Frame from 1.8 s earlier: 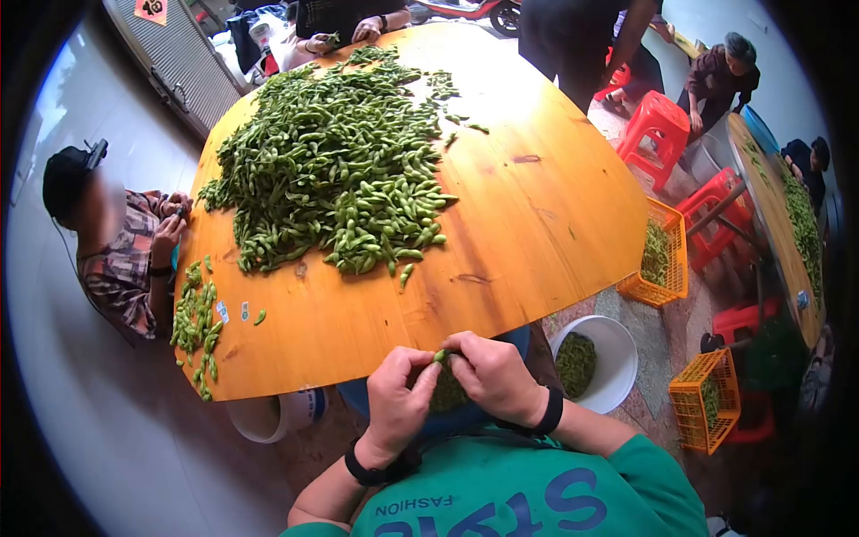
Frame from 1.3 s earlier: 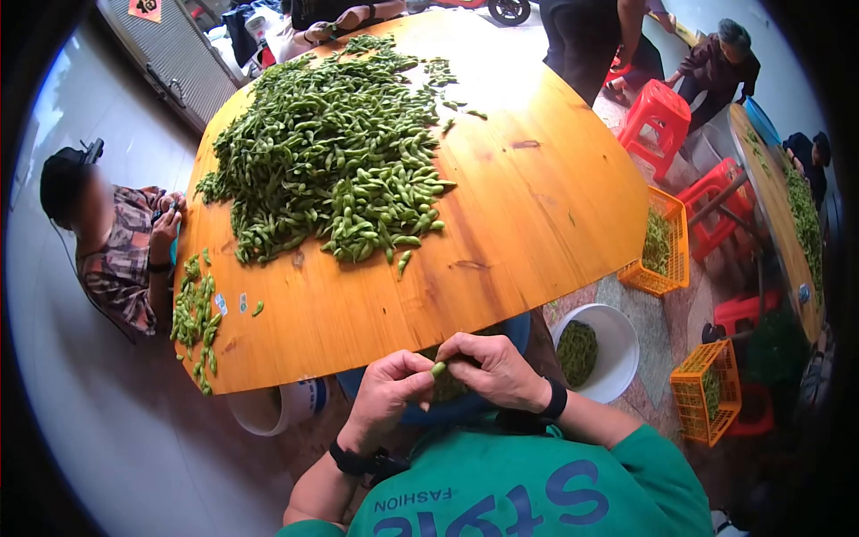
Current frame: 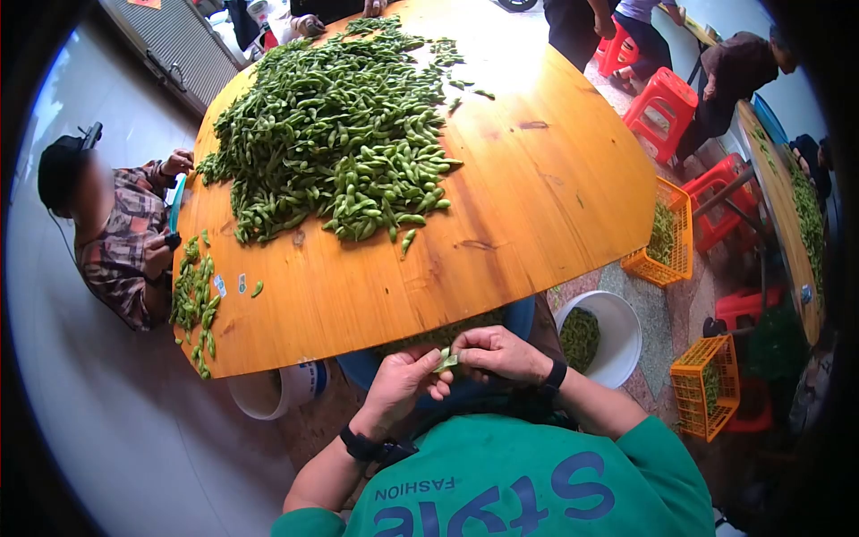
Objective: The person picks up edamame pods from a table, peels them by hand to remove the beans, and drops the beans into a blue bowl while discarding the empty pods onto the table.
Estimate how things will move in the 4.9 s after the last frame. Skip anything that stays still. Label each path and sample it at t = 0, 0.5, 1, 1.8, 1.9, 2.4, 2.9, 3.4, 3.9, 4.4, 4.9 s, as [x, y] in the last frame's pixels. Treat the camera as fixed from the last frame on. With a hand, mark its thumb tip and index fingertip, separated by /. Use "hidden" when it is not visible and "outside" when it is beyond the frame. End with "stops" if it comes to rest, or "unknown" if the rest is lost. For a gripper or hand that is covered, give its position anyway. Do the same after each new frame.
green edamame pod: [447, 360] [446, 366] [445, 367] [449, 363] [449, 365] [454, 360] [498, 346] hidden hidden hidden hidden
green edamame pod: [408, 240] [408, 240] [408, 240] [408, 240] [408, 240] [408, 240] [408, 240] [409, 240] [437, 308] [446, 326] [445, 345]
left hand: [435, 353]/[446, 358] [437, 350]/[447, 348] [442, 350]/[449, 347] [446, 362]/[444, 357] [446, 360]/[445, 356] [448, 359]/[447, 356] [420, 371]/[418, 364] [411, 255]/[401, 242] [429, 310]/[432, 303] [438, 331]/[435, 325] [433, 343]/[439, 343]
right hand: [456, 355]/[456, 365] [449, 356]/[447, 359] [446, 353]/[450, 361] [451, 354]/[453, 363] [452, 353]/[451, 362] [455, 352]/[458, 352] [505, 343]/[505, 338] [566, 330]/[565, 323] [467, 316]/[459, 299] [458, 325]/[454, 315] [460, 341]/[455, 337]

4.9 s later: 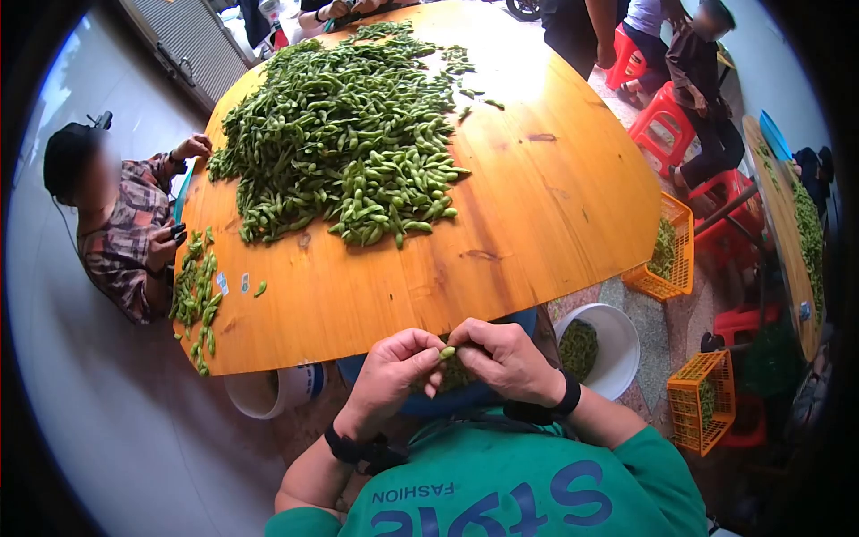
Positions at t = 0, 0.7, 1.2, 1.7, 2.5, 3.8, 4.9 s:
left hand: [436, 350]/[442, 350] [435, 356]/[440, 356] [437, 355]/[440, 351] [444, 361]/[452, 353] [443, 374]/[441, 365] [448, 367]/[446, 357] [454, 369]/[452, 367]
right hand: [463, 350]/[458, 346] [464, 356]/[460, 358] [455, 354]/[454, 352] [454, 357]/[453, 363] [455, 357]/[454, 365] [459, 366]/[462, 355] [464, 373]/[463, 360]

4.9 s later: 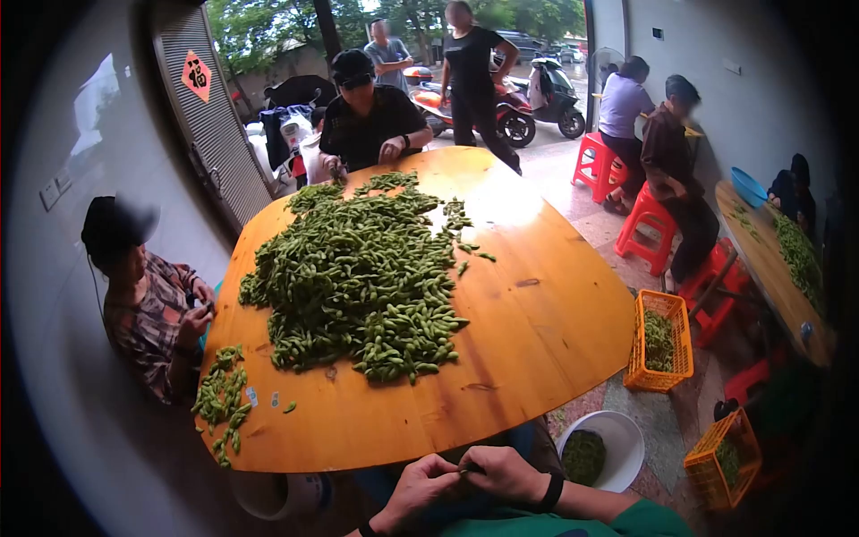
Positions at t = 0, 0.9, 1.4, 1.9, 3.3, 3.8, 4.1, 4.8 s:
green edamame pod: [462, 470] [465, 471] [472, 468] [507, 464] hidden hidden hidden hidden
left hand: [458, 474]/[457, 472] [463, 475]/[466, 470] [463, 474]/[462, 468] [452, 485]/[452, 478] [443, 463]/[444, 465] [446, 469]/[446, 470] [448, 472]/[447, 471] [452, 481]/[446, 474]
right hand: [467, 475]/[466, 466] [472, 472]/[473, 466] [472, 472]/[473, 463] [511, 462]/[509, 456] [467, 463]/[460, 454] [467, 468]/[460, 459] [465, 468]/[461, 462] [462, 473]/[459, 468]

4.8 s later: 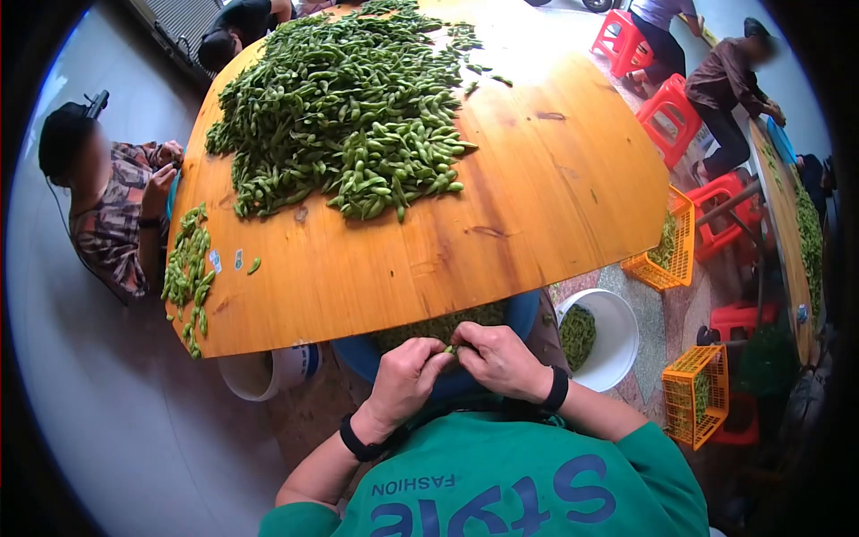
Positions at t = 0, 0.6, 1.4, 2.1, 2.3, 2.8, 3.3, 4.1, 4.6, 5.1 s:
green edamame pod: hidden hidden hidden hidden hidden hidden [381, 240] [450, 328] [452, 338] [449, 330]
left hand: [448, 360]/[441, 349] [439, 348]/[442, 342] [447, 350]/[448, 339] [458, 357]/[457, 344] [455, 360]/[453, 350] [424, 320]/[417, 302] [379, 245]/[372, 235] [446, 335]/[440, 331] [442, 338]/[441, 336] [446, 333]/[438, 328]
right hand: [461, 349]/[457, 341] [453, 350]/[451, 348] [457, 345]/[455, 342] [463, 342]/[455, 329] [465, 339]/[458, 327] [577, 318]/[581, 307] [506, 338]/[496, 333] [467, 330]/[463, 318] [465, 333]/[458, 331] [463, 332]/[457, 331]

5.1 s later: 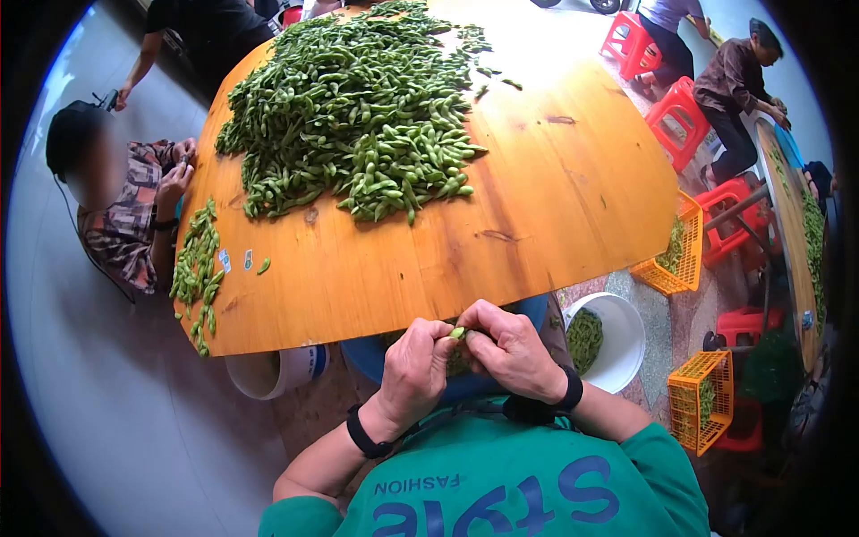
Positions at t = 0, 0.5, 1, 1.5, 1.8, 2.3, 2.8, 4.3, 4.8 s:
green edamame pod: [458, 333] [446, 348] [449, 353] [458, 356] [455, 357] [451, 350] [458, 357] hidden hidden
bunch of green edamame pods: hidden hidden hidden hidden [387, 196] [387, 196] [387, 196] [397, 186] [425, 232]
left hand: [455, 337]/[446, 332] [437, 332]/[449, 341] [444, 339]/[453, 347] [453, 349]/[460, 348] [449, 344]/[457, 348] [448, 348]/[457, 348] [444, 349]/[450, 344] [414, 218]/[395, 173] [411, 275]/[402, 220]
right hand: [472, 336]/[465, 334] [463, 350]/[460, 345] [460, 355]/[462, 342] [466, 354]/[466, 337] [464, 355]/[465, 337] [461, 355]/[460, 338] [470, 355]/[468, 337] [534, 350]/[539, 337] [503, 362]/[507, 355]

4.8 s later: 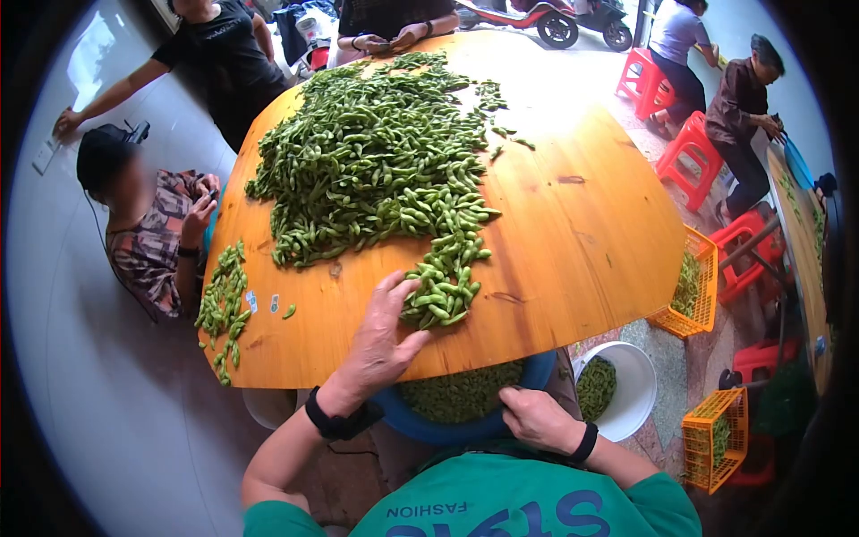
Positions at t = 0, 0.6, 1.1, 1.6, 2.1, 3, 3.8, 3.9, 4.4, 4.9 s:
green edamame pod: hidden [409, 303] [457, 384] [472, 405] [467, 406] [462, 407] [470, 403] stops
left hand: [424, 332]/[417, 284] [411, 303]/[413, 292] [450, 395]/[454, 388] [466, 411]/[461, 410] [461, 407]/[465, 410] [456, 398]/[465, 402] [464, 409]/[462, 400] [463, 409]/[461, 400] [465, 411]/[473, 406] [468, 410]/[463, 406]
right hand: [507, 411]/[511, 405] [483, 417]/[483, 409] [485, 391]/[476, 377] [483, 406]/[480, 397] [476, 406]/[473, 403] [467, 401]/[463, 399] [474, 395]/[473, 386] [475, 396]/[473, 388] [473, 393]/[469, 393] [477, 392]/[476, 387]

